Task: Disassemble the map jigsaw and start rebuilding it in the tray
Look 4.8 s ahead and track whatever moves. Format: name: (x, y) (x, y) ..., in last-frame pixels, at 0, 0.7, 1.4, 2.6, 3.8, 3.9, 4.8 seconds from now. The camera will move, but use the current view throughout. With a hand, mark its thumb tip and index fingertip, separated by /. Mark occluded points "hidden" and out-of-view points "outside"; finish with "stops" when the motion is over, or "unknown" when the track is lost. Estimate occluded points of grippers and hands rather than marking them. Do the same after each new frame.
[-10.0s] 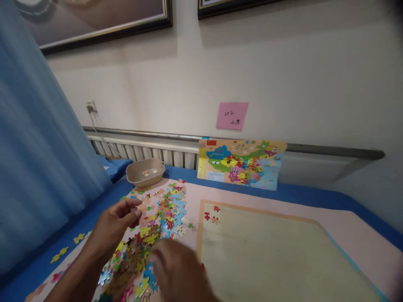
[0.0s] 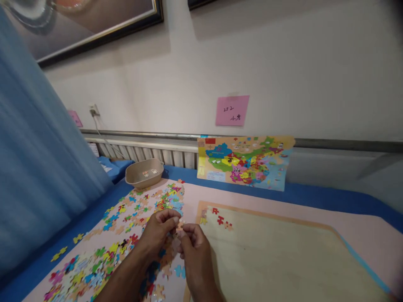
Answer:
tan and pink jigsaw piece: (180, 226) (183, 221) (188, 228) (194, 231) (217, 211) (214, 211) (210, 211)
left hand: (181, 219)/(179, 218) (180, 218)/(182, 217) (186, 228)/(185, 223) (191, 227)/(189, 225) (205, 239)/(206, 227) (204, 238)/(207, 225) (207, 240)/(207, 232)
right hand: (181, 230)/(180, 230) (185, 227)/(186, 218) (189, 235)/(186, 224) (200, 236)/(198, 232) (223, 213)/(218, 210) (218, 211)/(215, 208) (216, 213)/(213, 214)

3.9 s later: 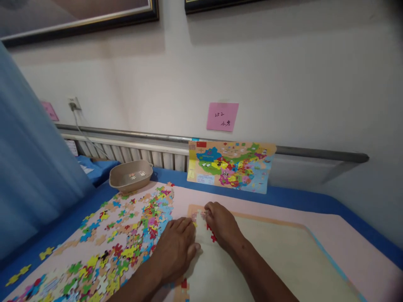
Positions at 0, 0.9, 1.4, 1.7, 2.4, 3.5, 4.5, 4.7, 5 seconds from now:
right hand: (208, 215)/(205, 212) (206, 216)/(203, 217) (205, 216)/(201, 220) (204, 217)/(200, 220) (206, 213)/(204, 221) (206, 215)/(203, 215) (204, 214)/(201, 212) stops

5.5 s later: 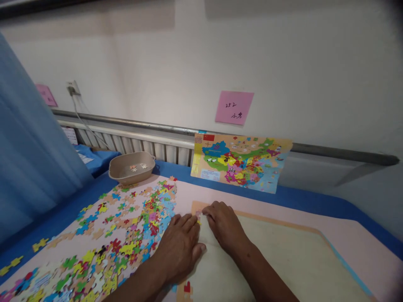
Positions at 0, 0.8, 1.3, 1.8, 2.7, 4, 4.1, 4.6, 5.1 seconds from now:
left hand: (202, 244)/(202, 230) (202, 244)/(202, 231) (202, 243)/(202, 232) (202, 243)/(202, 232) (199, 240)/(202, 231) (198, 221)/(199, 226) stops

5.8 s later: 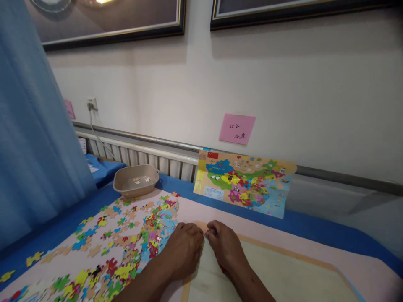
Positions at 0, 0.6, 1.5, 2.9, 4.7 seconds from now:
left hand: (198, 247)/(203, 246) (198, 247)/(202, 246) (196, 247)/(201, 249) (194, 227)/(201, 225) outside
right hand: (209, 232)/(206, 232) (212, 233)/(208, 233) (213, 234)/(210, 237) (213, 233)/(210, 235) outside

